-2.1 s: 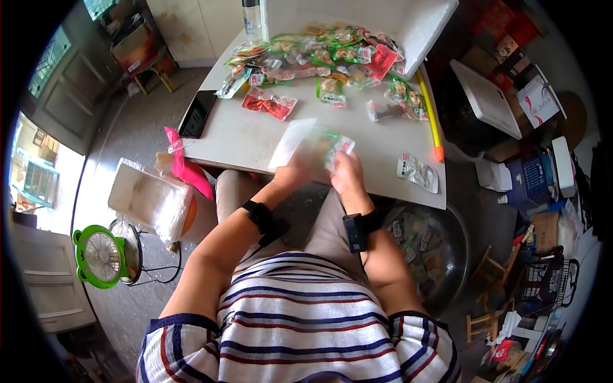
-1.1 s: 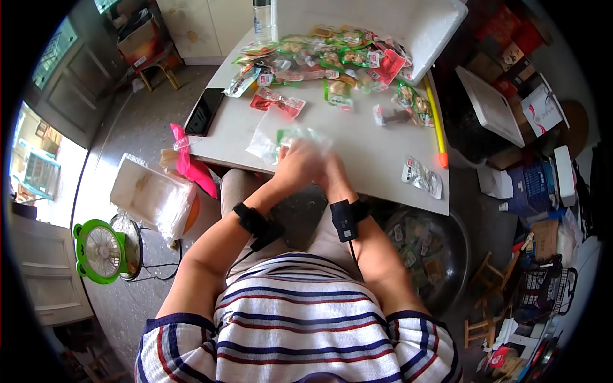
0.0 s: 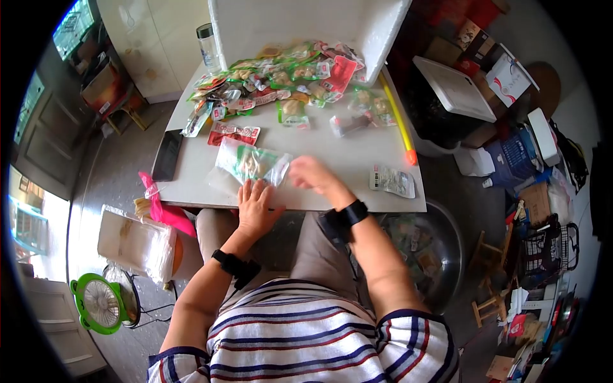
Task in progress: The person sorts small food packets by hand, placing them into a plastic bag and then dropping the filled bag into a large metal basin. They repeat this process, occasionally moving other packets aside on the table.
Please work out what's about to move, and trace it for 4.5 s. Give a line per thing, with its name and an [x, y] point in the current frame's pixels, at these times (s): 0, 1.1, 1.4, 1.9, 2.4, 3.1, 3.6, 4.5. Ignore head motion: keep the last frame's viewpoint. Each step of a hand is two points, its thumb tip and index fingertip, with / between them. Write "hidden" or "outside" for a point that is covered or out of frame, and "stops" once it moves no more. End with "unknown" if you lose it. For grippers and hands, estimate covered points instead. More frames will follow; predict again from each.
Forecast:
green-edged snack packet: [261, 165] [261, 165] [261, 165] [261, 165] [261, 165] [261, 165] [254, 163] [243, 168]
green-edged snack packet: [381, 112] [372, 110] [373, 120] [374, 124] [347, 143] [310, 224] [316, 189] [268, 183]
clear packet of brown meat: [351, 124] [326, 145] stops
left hand: [280, 207]/[271, 186] [280, 208]/[273, 188] [281, 207]/[271, 189] [273, 214]/[264, 200] [267, 207]/[261, 186] [292, 220]/[289, 211] [277, 193]/[271, 191] [271, 194]/[267, 195]
right hand: [294, 167]/[291, 168] [356, 123]/[367, 114] [362, 128]/[377, 116] [376, 128]/[382, 124] [365, 142]/[363, 128] [324, 222]/[320, 210] [328, 193]/[327, 184] [280, 176]/[275, 178]

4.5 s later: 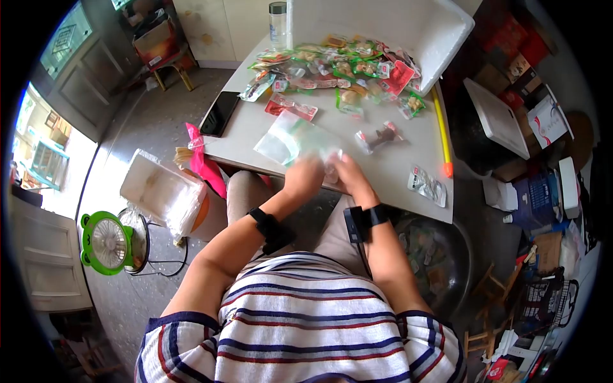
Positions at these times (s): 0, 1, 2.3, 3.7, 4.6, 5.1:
clear plastic bag: [299, 144] [296, 145] [347, 234] [411, 296] hidden hidden
green-edged snack packet: [321, 158] [303, 148] hidden hidden hidden hidden
left hand: [321, 168]/[316, 169] [308, 190]/[312, 175] [327, 210]/[331, 212] [296, 221]/[296, 217] [197, 195]/[196, 192] [177, 209]/[176, 208]
right hand: [332, 154]/[326, 156] [346, 152]/[350, 145] [361, 235]/[366, 230] [407, 308]/[407, 306] [353, 226]/[355, 219] [356, 223]/[357, 218]

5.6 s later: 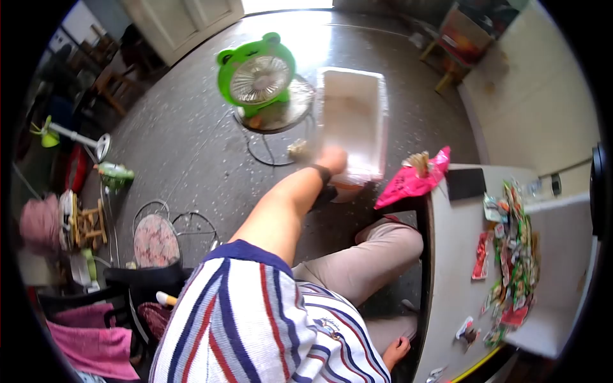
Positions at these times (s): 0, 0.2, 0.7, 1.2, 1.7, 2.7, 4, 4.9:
clear plastic bag: [354, 169] [355, 164] [351, 167] [352, 171] [357, 156] [393, 282] [453, 305] [463, 281]
left hand: [340, 160]/[339, 161] [339, 157]/[340, 156] [339, 151]/[338, 148] [339, 161]/[337, 155] [338, 154]/[336, 155] [376, 306]/[378, 303] [426, 315]/[429, 311] [443, 300]/[443, 298]
right hand: [397, 341]/[402, 339] [398, 339]/[403, 336] [396, 340]/[399, 338] [395, 344]/[399, 341] [395, 344]/[400, 341] [399, 308]/[397, 303] [439, 310]/[440, 310] [485, 308]/[491, 306]

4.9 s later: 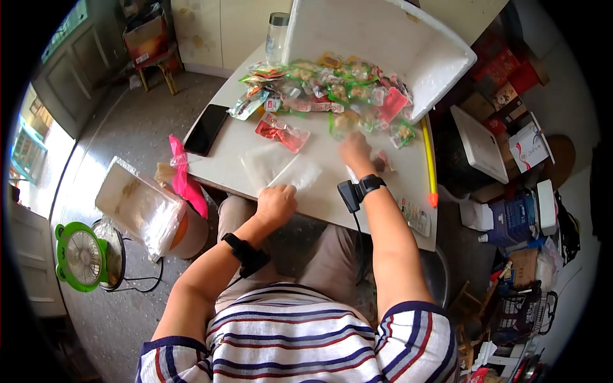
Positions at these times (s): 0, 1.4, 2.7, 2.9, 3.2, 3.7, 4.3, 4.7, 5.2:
clear plastic bag: [282, 169] [304, 180] [314, 185] [311, 188] [313, 187] [306, 179] stops
green-edged snack packet: [344, 126] [322, 185] [329, 194] [319, 196] [316, 189] [309, 179] stops
green-edged snack packet: hidden hidden hidden hidden hidden [265, 74] [265, 74] [270, 69] [284, 72]
left hand: [291, 198]/[290, 197] [291, 190]/[288, 189] [324, 210]/[321, 210] [319, 213]/[316, 212] [318, 214]/[315, 214] [318, 212]/[318, 207] [271, 103]/[275, 91] [260, 82]/[259, 77] [266, 63]/[271, 63]
right hand: [346, 143]/[349, 135] [354, 191]/[356, 185] [349, 200]/[349, 193] [339, 208]/[340, 199] [340, 198]/[339, 199] [334, 189]/[332, 189] [344, 197]/[347, 193] stops

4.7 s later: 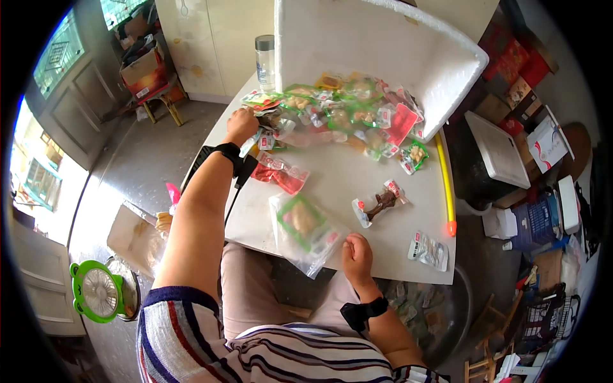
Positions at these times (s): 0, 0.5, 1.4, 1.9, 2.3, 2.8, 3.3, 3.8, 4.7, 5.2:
green-edged snack packet: [261, 102] [265, 111] [355, 263] [349, 278] [348, 321] [367, 272] [354, 252] [321, 252] [299, 244] [299, 244]
left hand: [251, 118]/[251, 112] [244, 104]/[250, 103] [325, 267]/[327, 261] [340, 281]/[346, 273] [344, 320]/[340, 312] [318, 261]/[312, 258] [336, 256]/[331, 255] [330, 268]/[324, 269] [312, 235]/[309, 226] [296, 137]/[294, 134]
right hand: [348, 244]/[349, 240] [349, 244]/[351, 240] [362, 285]/[363, 279] [370, 295]/[364, 281] [366, 317]/[359, 304] [382, 277]/[382, 265] [364, 255]/[363, 245] [348, 260]/[347, 261] [360, 241]/[362, 237] [364, 247]/[364, 241]

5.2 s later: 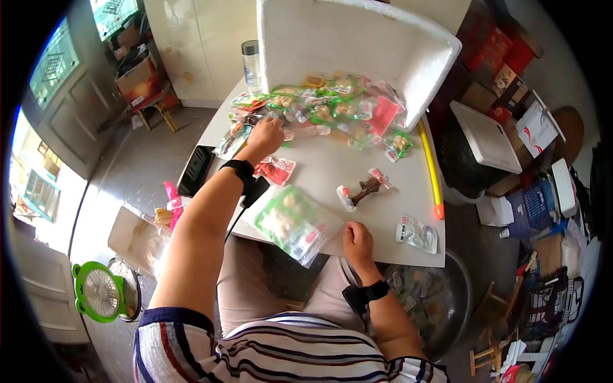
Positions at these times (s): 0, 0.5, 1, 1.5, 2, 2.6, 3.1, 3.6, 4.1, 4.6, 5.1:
green-edged snack packet: [284, 98] [284, 98] [295, 94] [304, 102] [315, 221] [322, 296] [358, 266] [342, 251] [307, 223] [296, 219] [291, 223]
left hand: [280, 130]/[279, 129] [291, 108]/[294, 103] [300, 104]/[301, 101] [288, 95]/[290, 93] [290, 216]/[290, 206] [313, 283]/[310, 280] [310, 256]/[313, 244] [309, 250]/[309, 249] [310, 257]/[313, 250] [310, 268]/[315, 256] [297, 256]/[302, 248]
right hand: [349, 229]/[350, 224] [347, 230]/[348, 226] [346, 230]/[349, 225] [349, 229]/[349, 227] [354, 240]/[333, 245] [336, 294]/[326, 290] [383, 275]/[382, 265] [367, 257]/[365, 251] [327, 235]/[325, 233] [332, 242]/[330, 237] [338, 237]/[337, 233]

